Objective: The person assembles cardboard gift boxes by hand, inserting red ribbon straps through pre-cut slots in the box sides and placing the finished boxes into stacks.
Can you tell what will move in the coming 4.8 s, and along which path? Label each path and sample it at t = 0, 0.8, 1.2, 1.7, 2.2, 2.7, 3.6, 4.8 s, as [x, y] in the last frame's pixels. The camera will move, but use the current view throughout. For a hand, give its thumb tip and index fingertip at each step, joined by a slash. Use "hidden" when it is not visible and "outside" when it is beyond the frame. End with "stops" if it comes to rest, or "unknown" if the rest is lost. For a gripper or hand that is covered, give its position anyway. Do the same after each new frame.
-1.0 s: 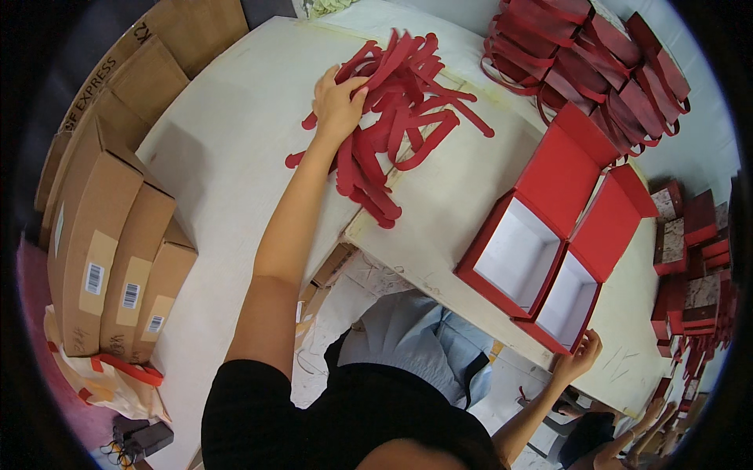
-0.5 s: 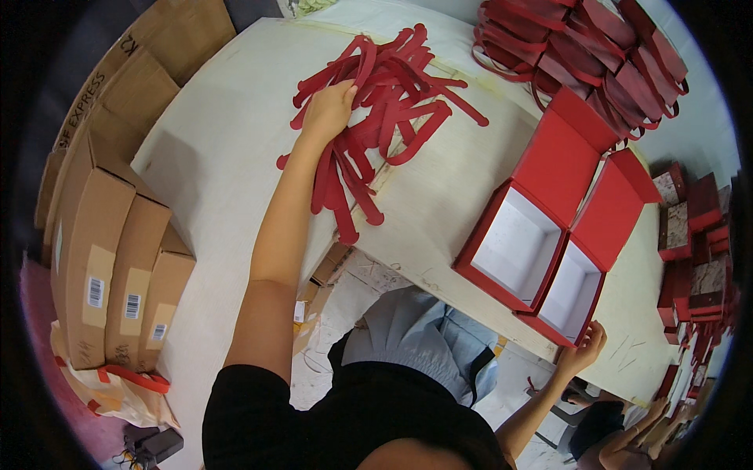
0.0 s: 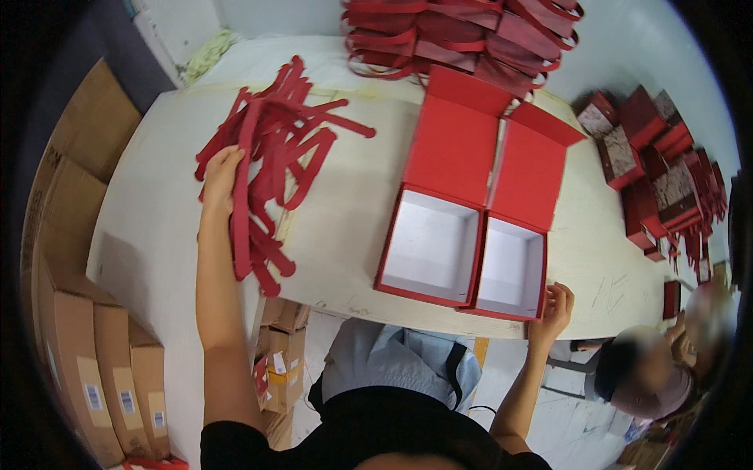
bunch of red ribbon straps: [247, 164] [225, 156] [221, 153] [189, 95] [194, 42] [361, 41] [652, 292] hidden
left hand: [240, 149]/[244, 146] [214, 150]/[208, 147] [224, 170]/[206, 142] [190, 107]/[185, 85] [191, 24]/outside [320, 14]/outside [377, 99]/[394, 63] [272, 185]/[258, 173]
right hand: [546, 294]/[548, 288] [536, 295]/[540, 289] [536, 295]/[540, 290] [540, 289]/[543, 281] [474, 207]/[503, 155] [361, 53]/outside [678, 287]/[679, 281] [580, 299]/[582, 293]

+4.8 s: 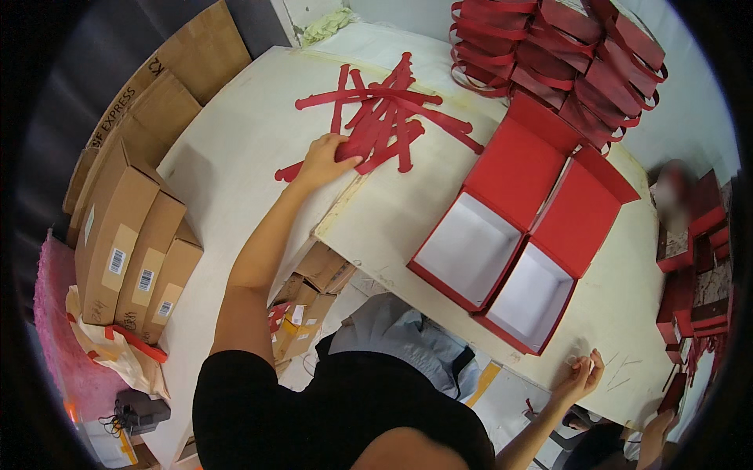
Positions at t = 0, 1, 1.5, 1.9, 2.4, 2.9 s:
red ribbon strap: [353, 143] [349, 70] [509, 195] [512, 236] [515, 412] [518, 385]
red ribbon strap: hidden [334, 101] [478, 147] [366, 157] [376, 149] [376, 149]
open red gift box: [486, 217] [486, 217] [486, 217] [486, 217] [486, 217] [484, 194]
left hand: [353, 154]/[344, 139] [338, 66]/[331, 64] [491, 211]/[483, 204] [375, 132]/[365, 126] [474, 283]/[493, 272] [437, 255]/[466, 246]
right hand: [588, 360]/[592, 356] [577, 358]/[581, 355] [470, 232]/[491, 197] [527, 235]/[529, 231] [580, 428]/[595, 416] [518, 384]/[520, 380]

